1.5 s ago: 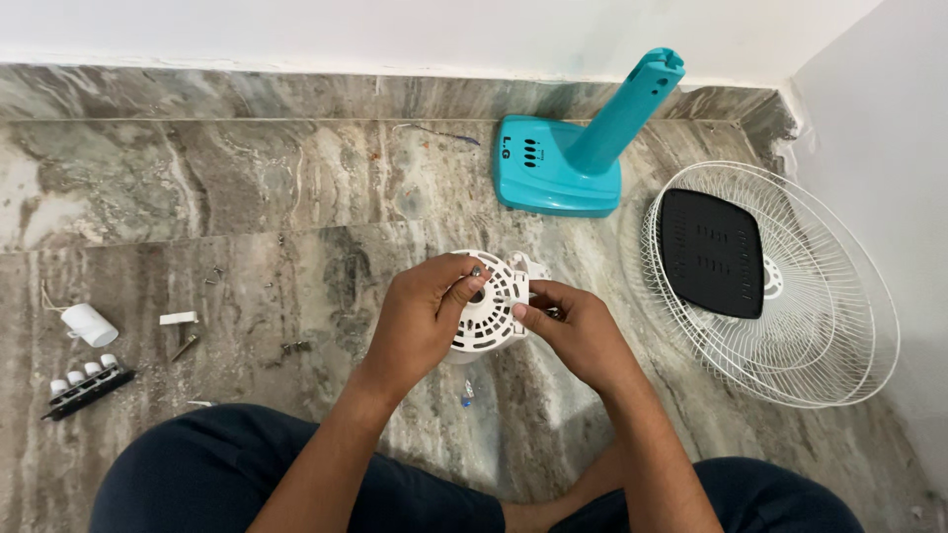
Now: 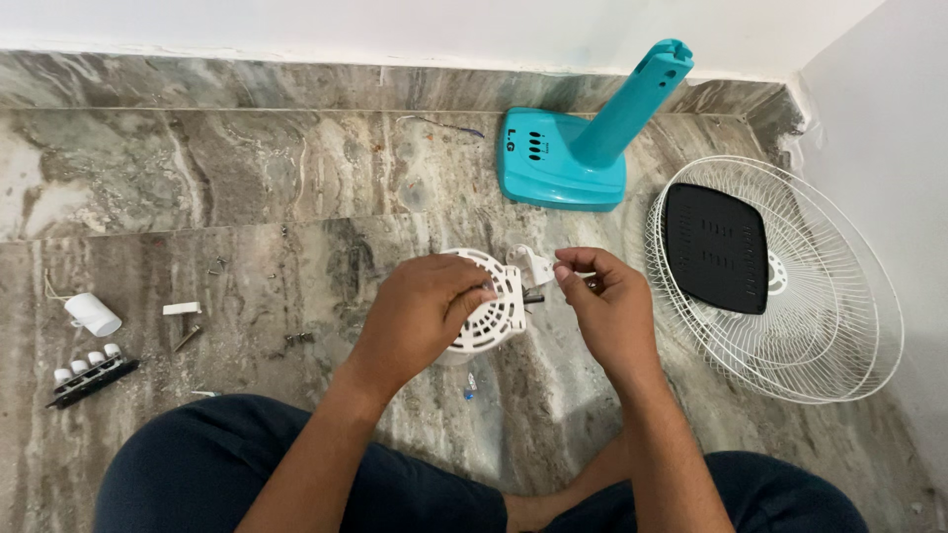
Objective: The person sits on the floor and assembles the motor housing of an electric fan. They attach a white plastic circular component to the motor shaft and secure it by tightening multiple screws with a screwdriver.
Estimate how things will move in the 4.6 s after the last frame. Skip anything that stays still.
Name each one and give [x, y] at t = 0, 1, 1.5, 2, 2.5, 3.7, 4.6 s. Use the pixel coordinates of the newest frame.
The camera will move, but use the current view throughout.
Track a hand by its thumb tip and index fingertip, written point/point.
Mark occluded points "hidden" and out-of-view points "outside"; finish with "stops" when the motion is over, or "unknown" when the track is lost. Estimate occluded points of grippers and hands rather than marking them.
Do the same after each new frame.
white fan motor housing with round slotted cover: [480, 302] [531, 268] [531, 268] [531, 268] [482, 278] [468, 318] [469, 318]
small metal screw: hidden hidden [421, 253] hidden hidden [499, 307] hidden
left hand: [496, 294]/[490, 285] [341, 253]/[333, 247] [435, 194]/[414, 184] [453, 201]/[446, 186] [492, 273]/[490, 261] [479, 302]/[472, 296] [475, 296]/[463, 304]
right hand: [558, 272]/[556, 260] [395, 314]/[396, 300] [429, 267]/[428, 248] [444, 338]/[439, 327] [565, 284]/[575, 284] [507, 311]/[523, 303] [512, 314]/[526, 314]

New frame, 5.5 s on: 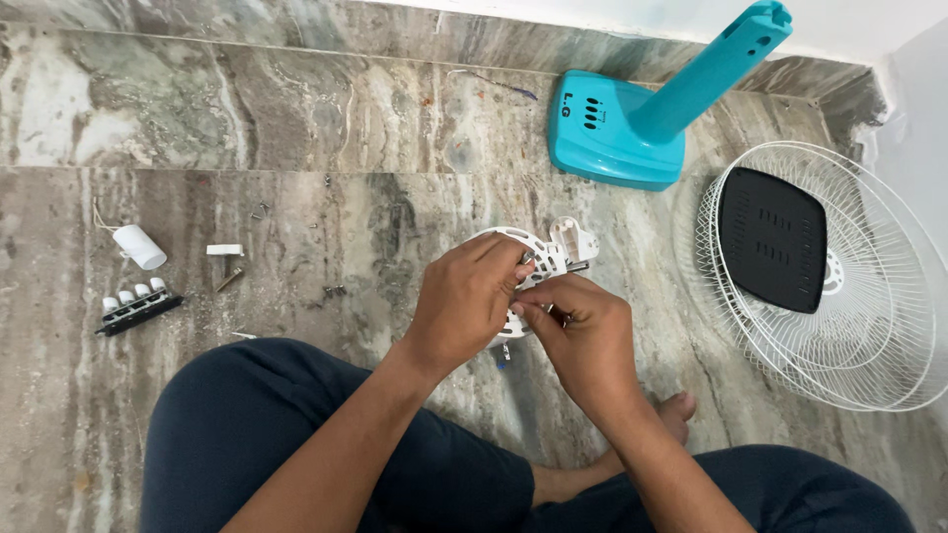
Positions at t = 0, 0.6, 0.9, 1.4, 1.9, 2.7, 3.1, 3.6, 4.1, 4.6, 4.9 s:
yellow screwdriver: hidden hidden hidden hidden hidden [579, 295] [563, 300] [556, 302] [550, 306] [546, 299] [547, 293]
right hand: [521, 309]/[523, 298] [524, 318]/[523, 305] [516, 323]/[516, 311] [518, 316]/[513, 304] [528, 319]/[519, 303] [592, 291]/[609, 282] [570, 303]/[583, 292] [560, 305]/[572, 295] [560, 317]/[551, 280] [560, 301]/[562, 277] [565, 298]/[575, 271]

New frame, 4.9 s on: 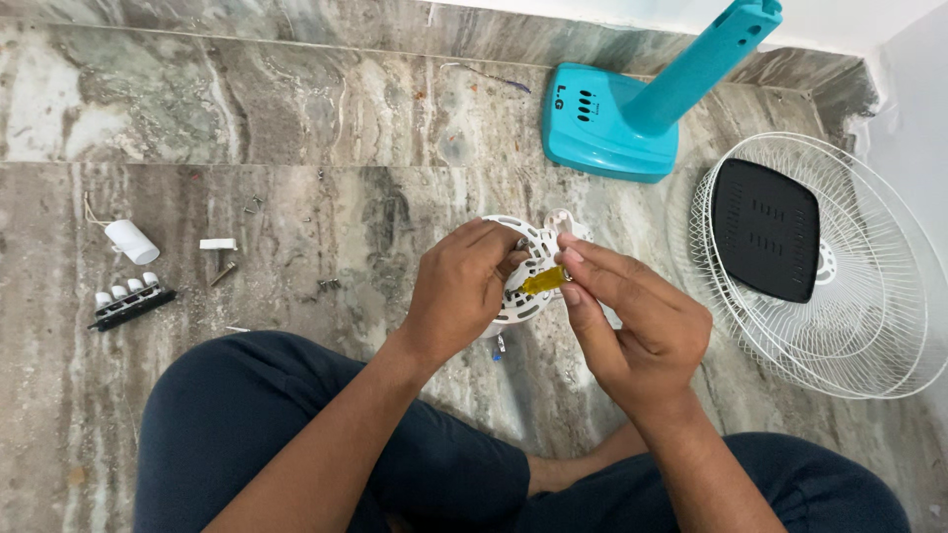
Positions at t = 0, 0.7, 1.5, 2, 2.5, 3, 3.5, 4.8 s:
yellow screwdriver: [542, 280] [548, 275] [549, 277] [549, 274] [562, 272] [560, 269] [549, 266] [546, 271]
left hand: [510, 254]/[518, 245] [524, 250]/[518, 249] [523, 255]/[520, 247] [523, 251]/[520, 241] [522, 249]/[519, 239] [533, 258]/[530, 248] [526, 248]/[522, 239] [520, 247]/[524, 233]
right hand: [560, 285]/[570, 258] [557, 285]/[579, 260] [559, 286]/[577, 261] [561, 285]/[563, 250] [548, 279]/[581, 250] [564, 273]/[571, 231] [557, 269]/[568, 231] [552, 278]/[544, 242]

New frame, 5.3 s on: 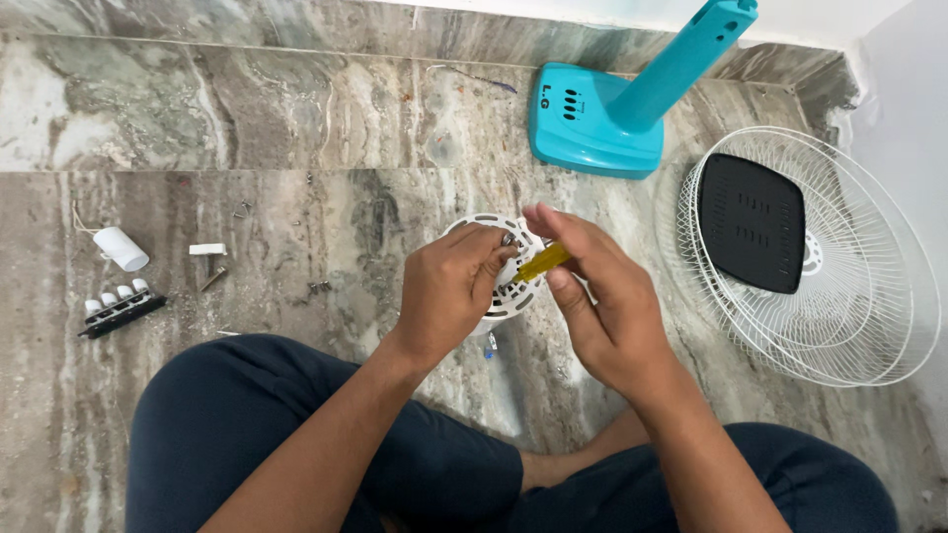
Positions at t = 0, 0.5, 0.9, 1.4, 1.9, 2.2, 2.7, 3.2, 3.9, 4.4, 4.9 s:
right hand: [552, 272]/[546, 216] [514, 277]/[537, 232] [536, 272]/[547, 239] [540, 279]/[533, 237] [522, 266]/[546, 215] [535, 280]/[522, 246] [544, 273]/[536, 224] [520, 272]/[542, 244] [529, 271]/[542, 252] [536, 289]/[524, 243] [514, 278]/[529, 237]

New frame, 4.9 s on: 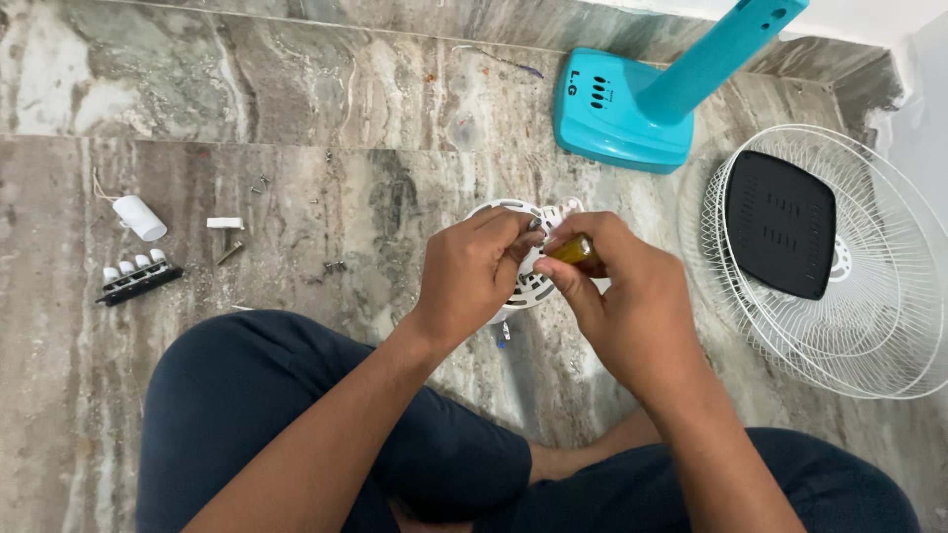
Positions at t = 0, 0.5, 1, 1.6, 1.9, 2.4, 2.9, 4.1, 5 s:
yellow screwdriver: [567, 252] [588, 245] [567, 261] [567, 260] [569, 259] [573, 252] [574, 255] [568, 255] [563, 250]
right hand: [540, 264]/[558, 222] [572, 256]/[590, 232] [562, 274]/[574, 245] [558, 269]/[561, 238] [562, 265]/[574, 244] [550, 255]/[583, 233] [539, 259]/[589, 244] [564, 265]/[558, 208] [537, 263]/[560, 226]

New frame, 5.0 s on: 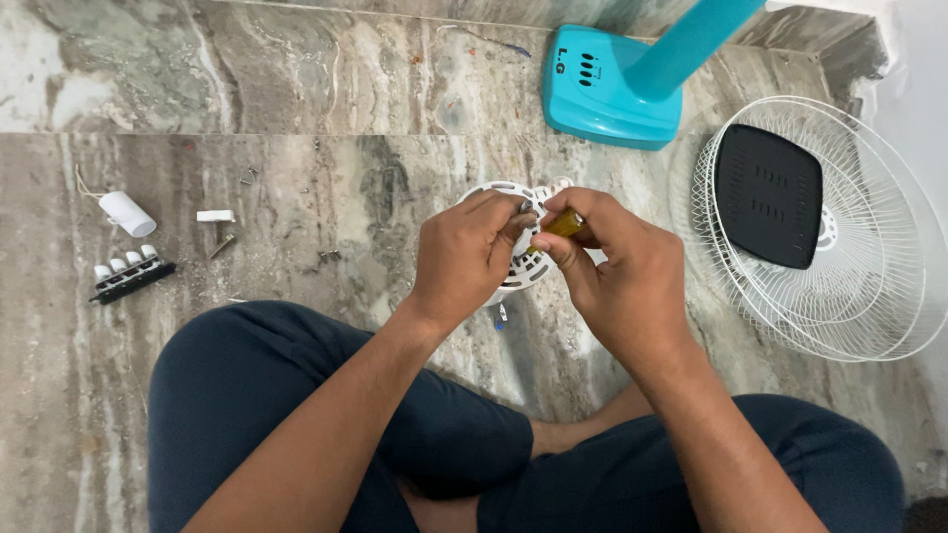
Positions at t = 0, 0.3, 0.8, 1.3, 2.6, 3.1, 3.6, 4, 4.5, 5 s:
right hand: [533, 242]/[555, 205] [527, 245]/[564, 216] [555, 245]/[542, 223] [537, 236]/[552, 209] [548, 236]/[566, 216] [539, 253]/[533, 202] [547, 240]/[554, 217] [530, 241]/[559, 220] [523, 245]/[548, 202] [546, 242]/[567, 211]

